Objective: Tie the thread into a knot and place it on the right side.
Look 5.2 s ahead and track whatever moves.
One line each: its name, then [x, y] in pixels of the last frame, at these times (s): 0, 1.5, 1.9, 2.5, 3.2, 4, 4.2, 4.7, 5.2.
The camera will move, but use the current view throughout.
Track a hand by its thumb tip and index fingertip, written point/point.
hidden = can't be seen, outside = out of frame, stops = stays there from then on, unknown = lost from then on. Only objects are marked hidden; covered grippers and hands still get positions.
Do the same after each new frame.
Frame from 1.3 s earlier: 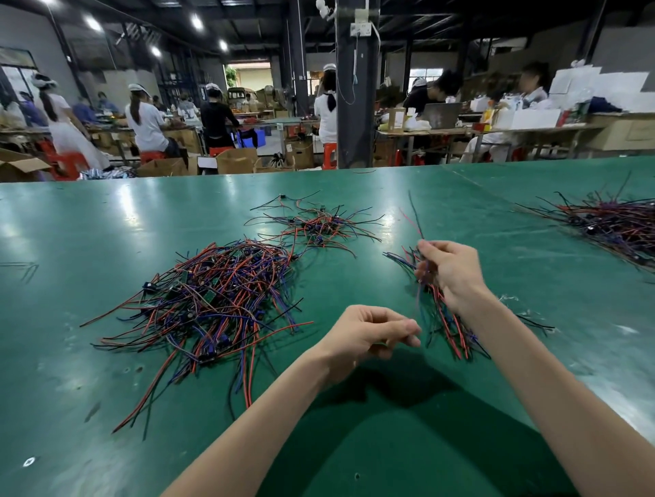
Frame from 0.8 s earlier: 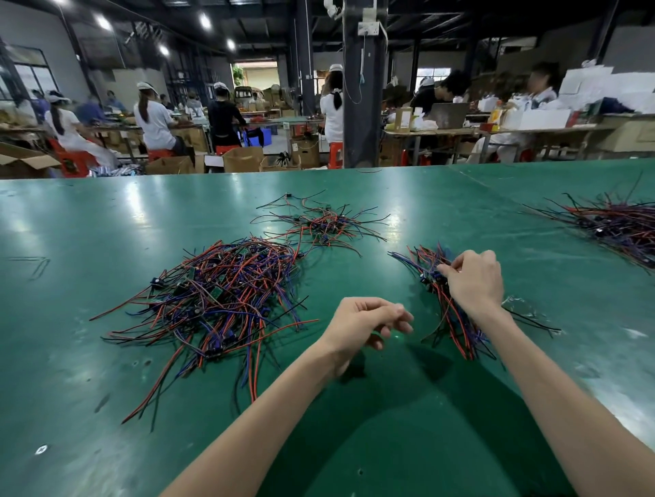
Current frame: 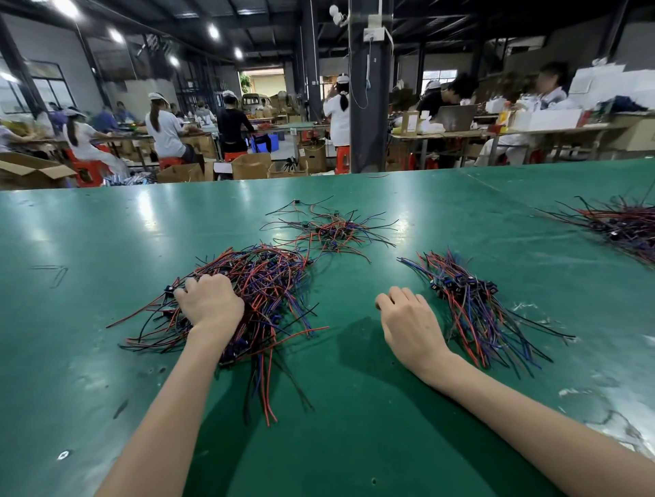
wire harness with black connector: hidden [342, 265] [310, 250] [352, 294] [369, 312] [372, 324] [375, 327] [377, 334] [375, 334]
left hand: [228, 298]/[220, 292] [337, 264]/[357, 263] [308, 252]/[323, 239] [348, 289]/[362, 286] [371, 294]/[377, 296] [367, 298]/[372, 297] [370, 297]/[372, 301] [373, 300]/[375, 307] [366, 300]/[365, 311]
right hand: [392, 313]/[382, 309] [383, 287]/[374, 296] [341, 337]/[317, 336] [393, 329]/[335, 330] [367, 296]/[360, 313] [360, 308]/[358, 326] [364, 314]/[359, 323] [364, 318]/[361, 332] [363, 321]/[361, 337]

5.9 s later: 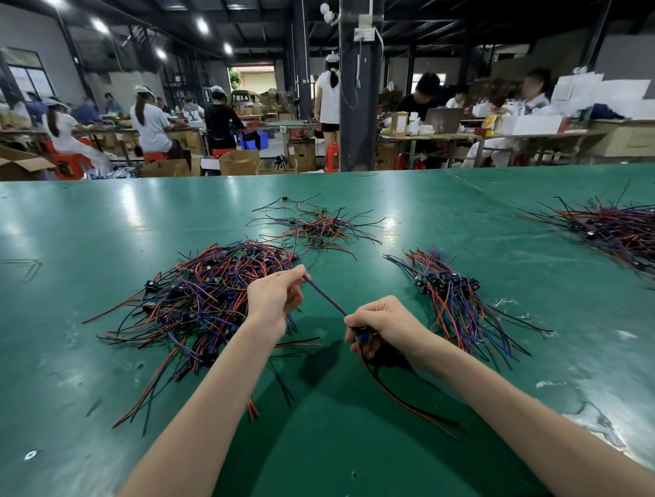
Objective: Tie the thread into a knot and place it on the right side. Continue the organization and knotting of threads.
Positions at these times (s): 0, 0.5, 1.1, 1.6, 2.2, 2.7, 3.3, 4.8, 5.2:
wire harness with black connector: [361, 333] [361, 335] [362, 335] [361, 336] [362, 339] [361, 339] [360, 341] [343, 275] [335, 270]
left hand: [304, 268]/[306, 276] [298, 265]/[302, 271] [292, 263]/[303, 266] [293, 264]/[302, 265] [296, 261]/[296, 269] [292, 260]/[293, 269] [290, 264]/[299, 263] [350, 287]/[356, 293] [341, 281]/[345, 285]
right hand: [345, 322]/[348, 340] [345, 322]/[349, 342] [345, 322]/[349, 341] [346, 323]/[350, 344] [344, 325]/[350, 346] [341, 327]/[349, 347] [341, 329]/[348, 350] [342, 312]/[348, 318] [342, 318]/[341, 323]

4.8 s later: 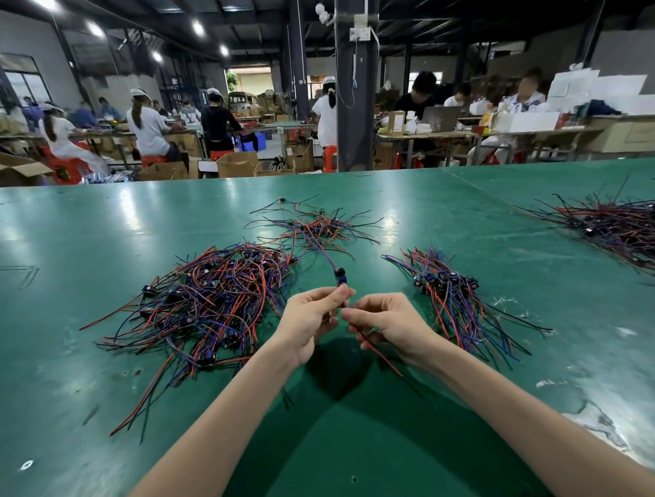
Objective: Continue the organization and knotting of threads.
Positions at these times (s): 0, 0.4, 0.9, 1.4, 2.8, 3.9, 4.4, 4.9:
wire harness with black connector: [341, 277] [333, 272] [332, 276] [319, 270] [310, 265] [282, 256] [275, 258] [290, 263]
left hand: [348, 289]/[354, 295] [339, 284]/[342, 287] [339, 286]/[343, 291] [329, 280]/[333, 286] [318, 274]/[324, 279] [292, 262]/[299, 265] [285, 262]/[292, 265] [302, 269]/[309, 273]
right hand: [341, 314]/[346, 320] [340, 320]/[339, 326] [344, 325]/[334, 334] [346, 327]/[335, 330] [342, 329]/[338, 313] [342, 332]/[327, 322] [340, 328]/[322, 330] [345, 338]/[329, 335]

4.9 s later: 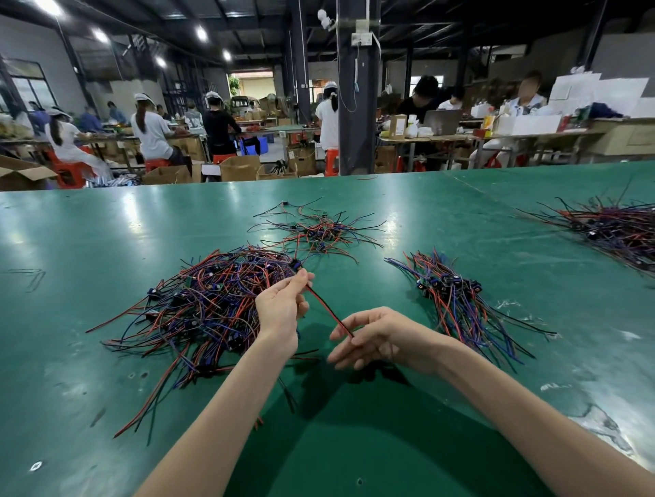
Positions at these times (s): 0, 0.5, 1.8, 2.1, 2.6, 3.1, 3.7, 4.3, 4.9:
wire harness with black connector: [295, 266] [352, 278] hidden hidden hidden hidden hidden hidden hidden
wire harness with black connector: [208, 366] [208, 366] [220, 369] [231, 343] [330, 317] [344, 322] [348, 327] [357, 332] [361, 337]
left hand: [306, 272]/[313, 276] [350, 290]/[359, 298] [287, 362]/[284, 357] [293, 319]/[290, 323] [304, 246]/[305, 246] [345, 295]/[349, 291] [352, 299]/[356, 293] [356, 299]/[358, 303] [326, 286]/[326, 287]
right hand: [349, 341]/[334, 338] [356, 309]/[355, 326] [392, 298]/[393, 302] [388, 299]/[390, 302] [339, 323]/[321, 314] [343, 319]/[325, 321] [342, 311]/[339, 318] [346, 319]/[341, 320] [345, 326]/[350, 335]

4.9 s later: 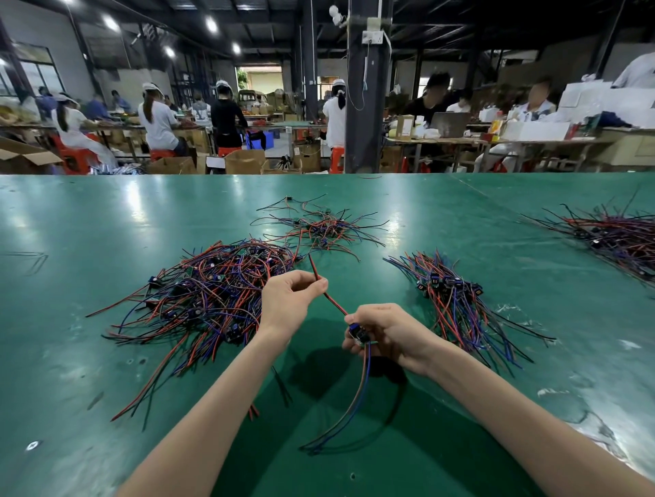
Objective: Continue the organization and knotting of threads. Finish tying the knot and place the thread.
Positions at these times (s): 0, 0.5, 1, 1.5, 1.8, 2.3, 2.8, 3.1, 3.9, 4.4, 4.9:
wire harness with black connector: [359, 333] [360, 334] [357, 340] [356, 342] [357, 340] [355, 325] [370, 304] [359, 291] [336, 282] stops
left hand: [327, 281]/[326, 282] [307, 267]/[308, 275] [299, 258]/[303, 266] [302, 260]/[301, 264] [301, 261]/[298, 263] [332, 278]/[336, 278] [374, 322]/[375, 321] [369, 307]/[368, 310] [349, 291]/[351, 292] [355, 293]/[353, 300] [350, 292]/[351, 294]
right hand: [344, 322]/[348, 330] [346, 325]/[353, 334] [341, 328]/[363, 335] [339, 331]/[359, 337] [340, 329]/[360, 336] [343, 309]/[353, 322] [364, 285]/[361, 293] [367, 277]/[362, 291] [347, 307]/[347, 319] [350, 314]/[345, 319] [344, 313]/[347, 322]

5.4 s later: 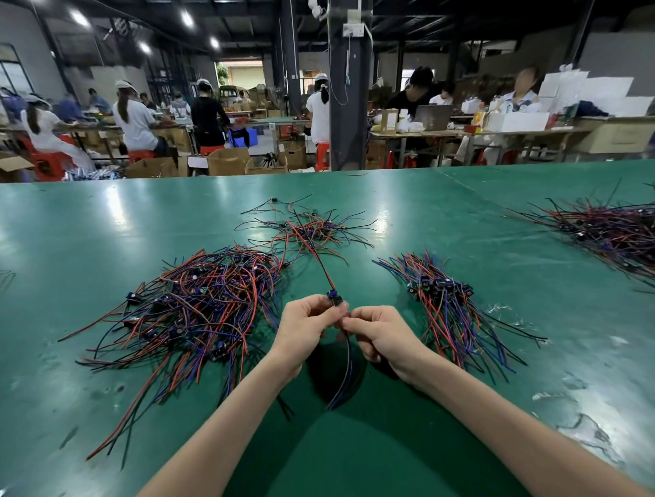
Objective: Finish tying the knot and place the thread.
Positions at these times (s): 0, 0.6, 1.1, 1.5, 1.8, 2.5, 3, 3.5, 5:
wire harness with black connector: [335, 297] [322, 290] [302, 281] [295, 279] [291, 280] [288, 281] [288, 284] [333, 307] [405, 254]
left hand: [347, 306]/[347, 312] [335, 297]/[335, 301] [315, 286]/[313, 290] [308, 285]/[306, 288] [304, 285]/[302, 287] [300, 285]/[296, 288] [302, 289]/[301, 294] [345, 314]/[343, 324] [342, 311]/[346, 311]
right hand: [340, 321]/[340, 330] [337, 333]/[337, 338] [333, 336]/[338, 344] [331, 337]/[334, 344] [334, 338]/[331, 341] [333, 344]/[327, 341] [328, 341]/[323, 346] [333, 338]/[342, 350] [406, 279]/[404, 287]

